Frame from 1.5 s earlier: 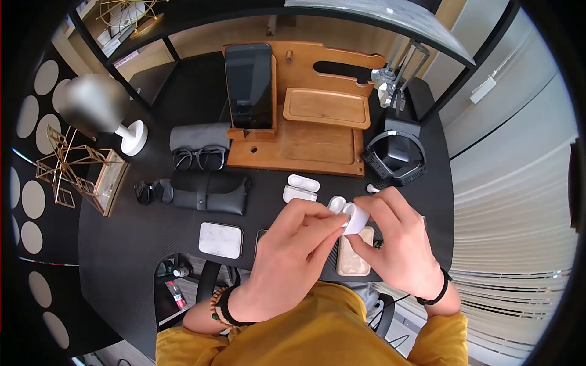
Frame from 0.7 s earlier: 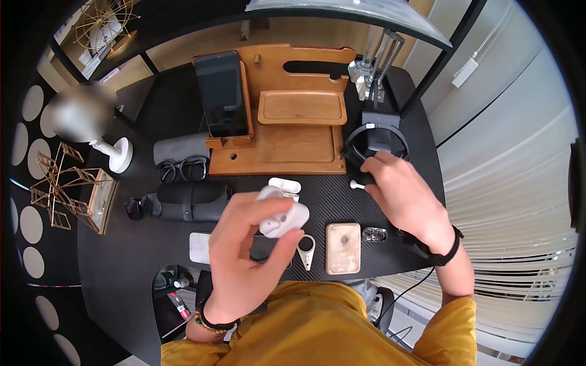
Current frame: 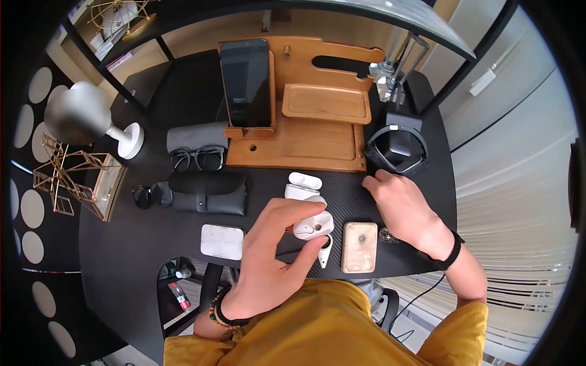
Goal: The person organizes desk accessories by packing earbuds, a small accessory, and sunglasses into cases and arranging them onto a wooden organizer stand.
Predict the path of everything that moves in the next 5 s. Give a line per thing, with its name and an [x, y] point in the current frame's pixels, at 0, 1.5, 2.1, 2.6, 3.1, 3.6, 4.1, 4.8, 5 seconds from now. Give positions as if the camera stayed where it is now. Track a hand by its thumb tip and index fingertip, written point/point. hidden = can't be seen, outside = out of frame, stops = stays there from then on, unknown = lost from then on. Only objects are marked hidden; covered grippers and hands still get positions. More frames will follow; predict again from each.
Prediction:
white square earbud case: [313, 223] [331, 228] [316, 153] [320, 148] [327, 154] [335, 150] [333, 159] [317, 146] [317, 142]
white wide earbud case: [303, 188] [303, 188] [303, 188] [314, 194] [314, 198] [312, 170] [313, 142] [301, 125] [300, 123]
left hand: [316, 242]/[315, 208] [332, 243]/[335, 211] [284, 226]/[286, 194] [299, 209]/[313, 181] [302, 212]/[314, 194] [299, 181]/[311, 163] [294, 163]/[310, 137] [297, 171]/[307, 131] [297, 169]/[306, 130]
right hand: [386, 201]/[375, 191] [335, 251]/[328, 201] [319, 169]/[328, 146] [322, 163]/[330, 144] [328, 172]/[336, 154] [337, 168]/[348, 152] [335, 174]/[345, 159] [312, 160]/[319, 145] [310, 156]/[321, 139]

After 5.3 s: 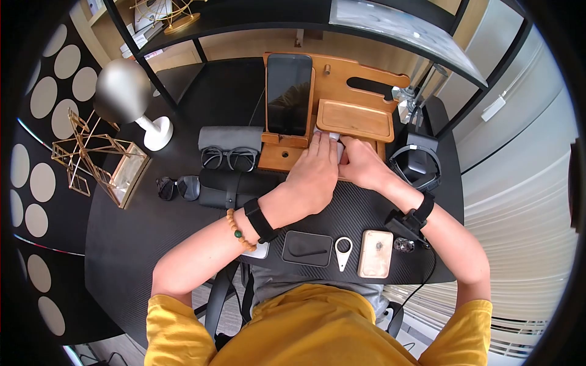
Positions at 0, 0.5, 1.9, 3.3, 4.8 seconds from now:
glossy black and silver earbud case: [404, 245] [404, 245] [430, 239] [293, 183] [282, 159]
left hand: [323, 176]/[329, 139] [323, 181]/[331, 142] [413, 237]/[434, 224] [287, 206]/[286, 159] [268, 172]/[270, 155]
right hand: [333, 168]/[340, 152] [351, 179]/[355, 163] [421, 257]/[434, 221] [290, 182]/[291, 166] [299, 171]/[302, 162]

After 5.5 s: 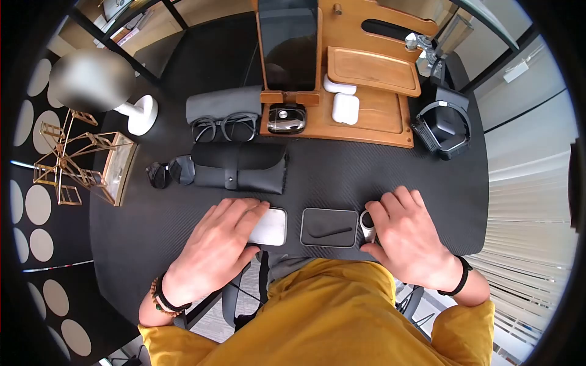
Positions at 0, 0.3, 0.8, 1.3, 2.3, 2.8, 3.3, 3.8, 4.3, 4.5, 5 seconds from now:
silver tin lid: [264, 227] [260, 231] [266, 230] [270, 232] [296, 262] [295, 252] [332, 218] [329, 219] [340, 222] [356, 223] [362, 221]
metal tin base with black foam: [329, 228] [329, 228] [329, 228] [329, 228] [324, 226] [328, 218] [328, 218] [325, 218] [339, 208] [353, 205] [359, 201]
small silver magnifier loupe: [368, 226] [367, 222] [319, 233] [314, 225] [316, 223] [322, 217] hidden hidden hidden hidden hidden
beige rectangular case: [406, 228] [406, 228] [406, 228] [406, 228] [406, 228] [406, 228] [406, 228] [406, 227] [402, 227] [398, 220] [406, 212]
left hand: [253, 251]/[265, 205] [246, 251]/[259, 209] [250, 254]/[262, 210] [255, 254]/[268, 211] [279, 276]/[300, 244] [275, 273]/[298, 239] [316, 237]/[338, 209] [316, 244]/[332, 207] [328, 246]/[355, 209] [341, 247]/[365, 211] [365, 234]/[364, 187]
right hand: [369, 246]/[375, 216] [379, 233]/[373, 215] [336, 244]/[325, 224] [340, 237]/[323, 218] [320, 230]/[323, 213] [354, 218]/[357, 203] [406, 239]/[410, 216] [413, 243]/[420, 221] [396, 240]/[422, 191] [398, 241]/[418, 189] [409, 234]/[420, 190]

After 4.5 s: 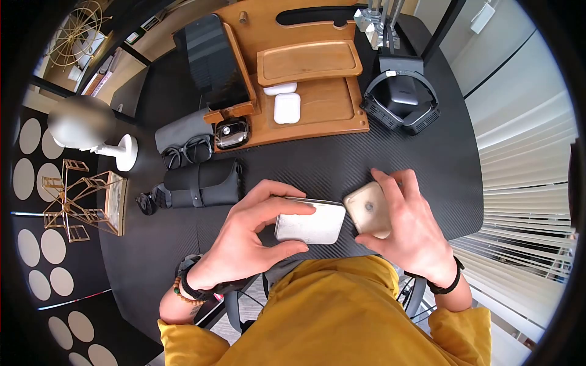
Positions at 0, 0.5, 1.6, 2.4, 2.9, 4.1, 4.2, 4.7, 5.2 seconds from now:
silver tin lid: [309, 222] [309, 221] [318, 234] [320, 220] [313, 215] hidden hidden hidden hidden
metal tin base with black foam: [313, 203] [315, 198] [341, 228] [344, 215] [333, 211] hidden hidden hidden hidden
beige rectangular case: [370, 210] [374, 201] [347, 224] [344, 214] [335, 214] [327, 118] [328, 112] [331, 98] [329, 95]
left hand: [297, 249]/[310, 210] [311, 234]/[303, 186] [335, 283]/[325, 193] [336, 260]/[322, 185] [332, 255]/[325, 192] [300, 155]/[287, 119] [300, 155]/[288, 117] [303, 159]/[288, 117] [187, 224]/[179, 204]
right hand: [366, 234]/[379, 174] [376, 225]/[377, 176] [342, 261]/[332, 192] [331, 261]/[329, 181] [331, 257]/[325, 182] [327, 147]/[332, 117] [326, 139]/[333, 112] [337, 125]/[326, 88] [285, 173]/[283, 153]

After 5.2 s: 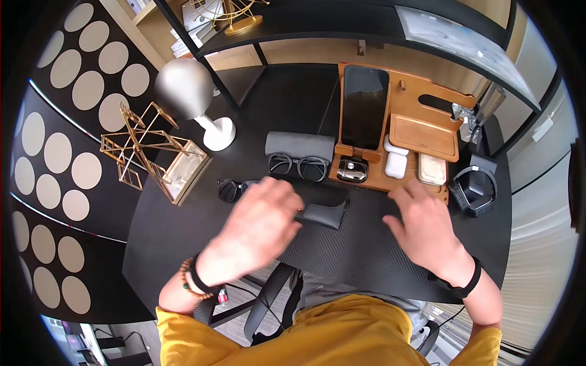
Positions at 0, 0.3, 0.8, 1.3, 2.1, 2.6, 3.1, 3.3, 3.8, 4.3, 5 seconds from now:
black leather glasses case: [309, 204] [309, 204] [308, 204] [340, 254] [246, 253] [220, 250] [228, 224] [268, 190] [360, 195] [417, 227] [415, 223]
dark sunglasses: [238, 190] [238, 190] [238, 190] [238, 190] [238, 190] [229, 194] [234, 75] [203, 244] [335, 225] hidden hidden
left hand: [292, 228]/[296, 209] [240, 211]/[247, 185] [281, 202]/[298, 187] [324, 234]/[326, 219] [219, 252]/[230, 240] [195, 276]/[189, 231] [201, 265]/[198, 208] [256, 243]/[249, 172] [321, 237]/[345, 152] [391, 237]/[350, 123] [401, 249]/[424, 242]
right hand: [393, 217]/[400, 202] [346, 230]/[348, 210] [343, 213]/[335, 205] [345, 234]/[351, 227] [235, 182]/[253, 204] [243, 194]/[238, 184] [254, 127]/[270, 106] [235, 257]/[229, 238] [377, 252]/[360, 209] [440, 254]/[450, 173] [431, 242]/[447, 196]

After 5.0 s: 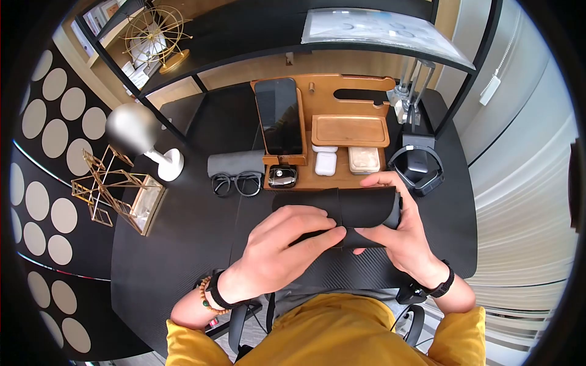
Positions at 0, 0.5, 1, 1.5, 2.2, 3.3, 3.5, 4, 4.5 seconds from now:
black leather glasses case: [337, 215] [341, 217] [355, 182] [356, 128] [355, 134] stops
black-framed eyeglasses: [236, 184] [236, 184] [236, 184] [237, 185] [248, 206] [320, 249] [319, 247] [326, 232] [300, 253]
gray glasses case: [236, 163] [236, 163] [236, 163] [236, 163] [236, 163] [236, 174] [230, 187] [255, 242] [292, 251]
left hand: [324, 242]/[339, 232] [323, 252]/[336, 237] [320, 257]/[331, 233] [234, 198]/[234, 174] [234, 207]/[234, 200] [216, 188]/[233, 156] [211, 203]/[227, 175] [244, 228]/[250, 217] [295, 227]/[295, 228]
right hand: [354, 230]/[362, 183] [358, 219]/[368, 184] [386, 169]/[391, 148] [371, 117]/[380, 104] [276, 232]/[262, 204] [327, 260]/[335, 237] [326, 257]/[334, 234] [313, 263]/[326, 227] [306, 263]/[302, 234]

